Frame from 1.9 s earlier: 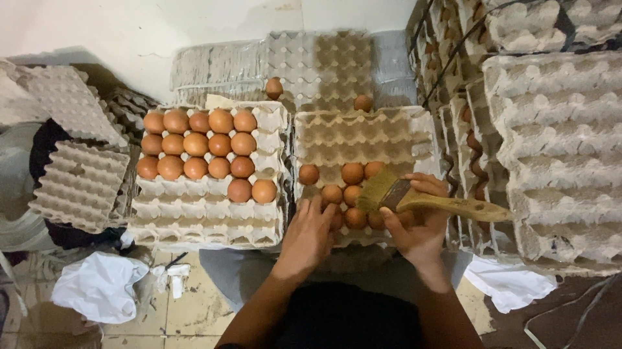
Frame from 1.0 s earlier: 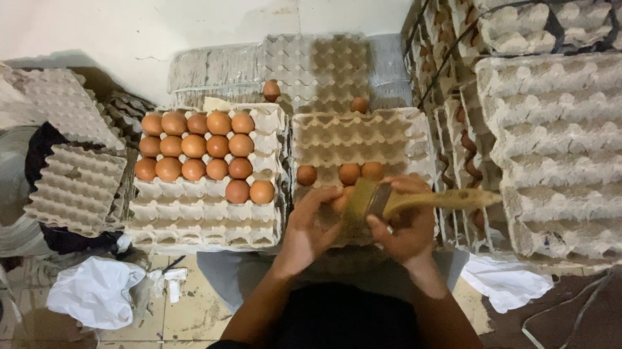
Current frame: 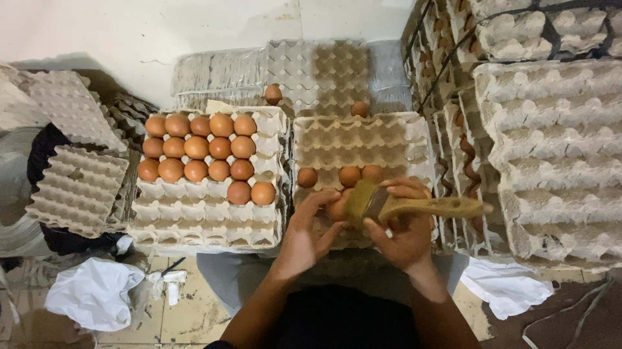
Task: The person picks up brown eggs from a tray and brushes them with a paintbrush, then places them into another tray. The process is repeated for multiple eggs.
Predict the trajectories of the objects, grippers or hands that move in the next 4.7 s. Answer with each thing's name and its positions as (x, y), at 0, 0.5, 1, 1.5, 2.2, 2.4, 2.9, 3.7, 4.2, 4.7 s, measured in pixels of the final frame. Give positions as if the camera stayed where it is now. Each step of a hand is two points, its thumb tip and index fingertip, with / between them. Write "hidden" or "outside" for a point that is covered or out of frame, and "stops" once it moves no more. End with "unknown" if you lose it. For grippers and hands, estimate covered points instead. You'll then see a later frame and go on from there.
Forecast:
wooden paintbrush: (406, 207) (398, 217) (396, 211) (377, 238) (402, 213) (390, 224) (395, 223) (404, 208) (408, 208) (412, 206)
brown egg: (338, 208) (333, 207) (334, 205) (332, 197) (330, 195) (334, 195) (336, 200) (214, 198) (218, 196) (219, 194)
left hand: (344, 220)/(339, 191) (332, 210)/(344, 194) (321, 197)/(343, 190) (326, 195)/(344, 181) (315, 187)/(338, 178) (322, 192)/(338, 180) (331, 202)/(338, 184) (224, 201)/(204, 189) (224, 204)/(206, 188) (358, 242)/(353, 213)
right hand: (363, 218)/(391, 191) (352, 233)/(380, 202) (359, 216)/(381, 196) (337, 243)/(353, 221) (362, 210)/(391, 198) (344, 228)/(371, 207) (346, 235)/(375, 208) (365, 211)/(389, 193) (371, 213)/(395, 197) (374, 209)/(401, 193)

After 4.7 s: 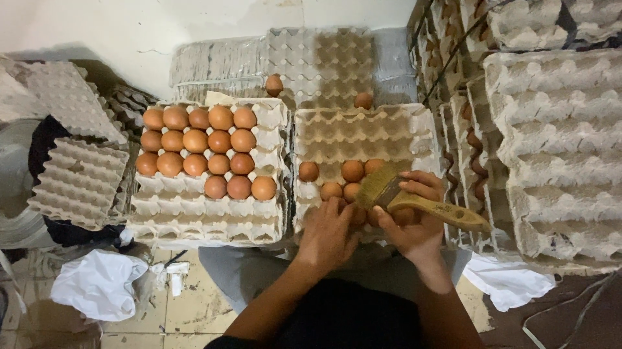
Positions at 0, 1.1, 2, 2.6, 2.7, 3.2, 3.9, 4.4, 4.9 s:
wooden paintbrush: (414, 201) (403, 203) (394, 208) (381, 226) (387, 212) (390, 209) (413, 202) stops
brown egg: (356, 214) (342, 205) (332, 202) (332, 194) (333, 197) (335, 194) (293, 214) (263, 215) (264, 213)
left hand: (359, 236)/(354, 207) (345, 217)/(344, 193) (326, 208)/(339, 191) (319, 189)/(332, 181) (322, 189)/(341, 179) (326, 192)/(340, 179) (302, 226)/(285, 197) (272, 224)/(260, 205) (321, 227)/(321, 203)
right hand: (375, 203)/(403, 187) (363, 218)/(390, 190) (349, 218)/(377, 193) (341, 237)/(360, 206) (348, 219)/(373, 193) (351, 214)/(380, 193) (376, 197)/(405, 186) (371, 200)/(397, 189) (371, 201)/(397, 189)

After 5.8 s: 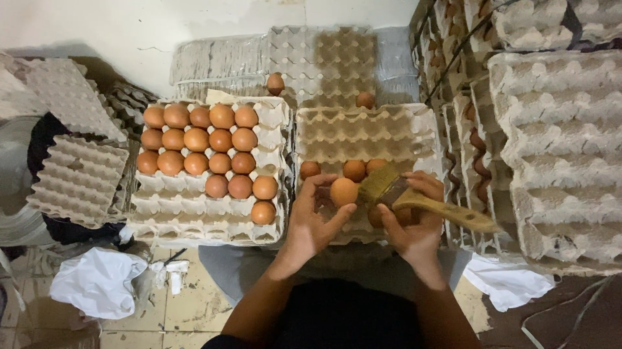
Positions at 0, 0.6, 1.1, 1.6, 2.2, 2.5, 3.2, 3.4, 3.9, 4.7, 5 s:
wooden paintbrush: (418, 201) (416, 198) (413, 198) (403, 210) (392, 220) (395, 211) (421, 195) (421, 198) (411, 190) (422, 194) (418, 195)
brown egg: (343, 192) (344, 193) (347, 195) (341, 198) (340, 195) (342, 197) (348, 196) (349, 195) (348, 202) (239, 216) (239, 214)
left hand: (352, 206)/(334, 176) (345, 209)/(347, 180) (348, 210)/(355, 188) (335, 197)/(353, 185) (339, 191)/(353, 178) (337, 193)/(351, 182) (352, 211)/(348, 181) (354, 211)/(350, 180) (353, 215)/(345, 186) (251, 221)/(234, 207) (246, 220)/(232, 207)
right hand: (380, 203)/(411, 183) (368, 220)/(406, 188) (368, 217)/(405, 187) (356, 228)/(388, 201) (350, 232)/(379, 205) (360, 215)/(388, 195) (380, 212)/(409, 184) (382, 219)/(406, 188) (376, 194)/(408, 175) (389, 196)/(418, 179) (387, 198)/(415, 181)

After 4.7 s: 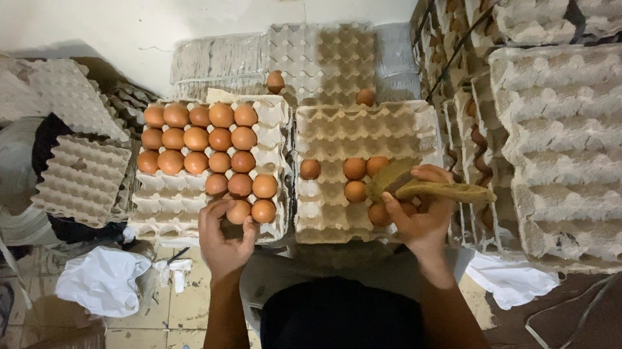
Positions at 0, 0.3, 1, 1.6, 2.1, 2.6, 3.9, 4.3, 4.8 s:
wooden paintbrush: (422, 188) (418, 189) (435, 194) (445, 199) (445, 200) (431, 202) (402, 214) (386, 214) (389, 217)
brown egg: (379, 214) (379, 214) (379, 214) (381, 211) (355, 195) (348, 188) (341, 200) (338, 195) (340, 192)
left hand: (250, 217)/(233, 203) (245, 216)/(231, 203) (310, 232)/(306, 217) (383, 226)/(379, 209) (365, 209)/(350, 184) (347, 196)/(342, 171) (335, 202)/(354, 187) (332, 193)/(344, 185) (337, 188)/(349, 176)
right hand: (389, 191)/(418, 173) (386, 193)/(414, 175) (394, 193)/(431, 179) (399, 197)/(438, 186) (399, 198)/(436, 185) (387, 204)/(423, 188) (354, 233)/(379, 197) (351, 222)/(370, 193) (351, 219)/(372, 193)

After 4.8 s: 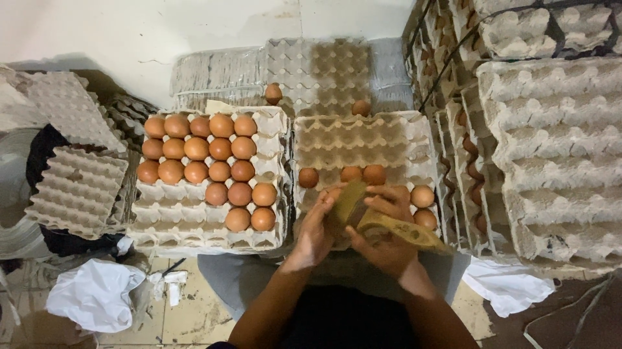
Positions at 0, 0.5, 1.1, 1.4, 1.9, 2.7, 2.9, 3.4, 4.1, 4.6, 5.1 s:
wooden paintbrush: (383, 221) (384, 228) (410, 209) (402, 200) (405, 191) (386, 226) (401, 210) (414, 205) (414, 206) (429, 203) (433, 208)
brown egg: (335, 199) (335, 198) (345, 200) (343, 201) (342, 204) (339, 200) (339, 208) (216, 217) stops
left hand: (332, 195)/(344, 183) (330, 198)/(348, 187) (349, 215)/(343, 187) (345, 216)/(344, 190) (345, 217)/(346, 192) (327, 193)/(347, 188) (332, 202)/(352, 193) (225, 225)/(206, 205) (216, 227)/(205, 214) (299, 236)/(295, 221) (353, 210)/(353, 192)
right hand: (346, 224)/(366, 198) (345, 241)/(362, 210) (368, 239)/(386, 198) (363, 219)/(388, 184) (371, 203)/(392, 176) (348, 238)/(368, 214) (365, 210)/(389, 193) (381, 210)/(404, 191) (380, 210)/(404, 192) (390, 205)/(420, 188) (395, 208)/(430, 193)

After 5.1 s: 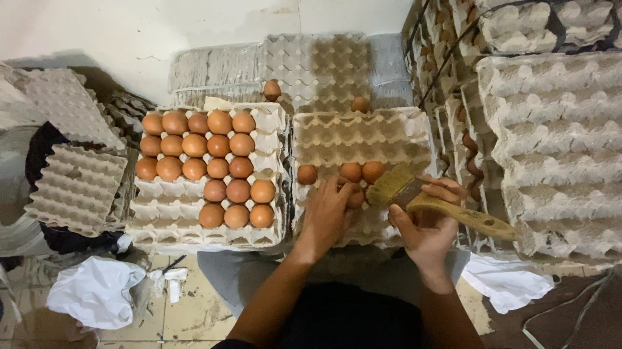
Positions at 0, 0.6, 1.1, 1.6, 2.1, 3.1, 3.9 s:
wooden paintbrush: (432, 204) (427, 202) (411, 206) (386, 218) (391, 206) (404, 188) (382, 223)
brown egg: (353, 197) (334, 185) (341, 192) (335, 193) (335, 193) (341, 197) (338, 192)
left hand: (352, 206)/(352, 188) (326, 186)/(334, 175) (330, 195)/(342, 173) (326, 188)/(338, 179) (333, 195)/(342, 182) (348, 207)/(347, 183) (325, 187)/(342, 178)
right hand: (394, 204)/(429, 188) (387, 203)/(422, 187) (370, 213)/(399, 189) (350, 231)/(372, 202) (353, 217)/(378, 193) (369, 204)/(396, 173) (348, 236)/(363, 209)

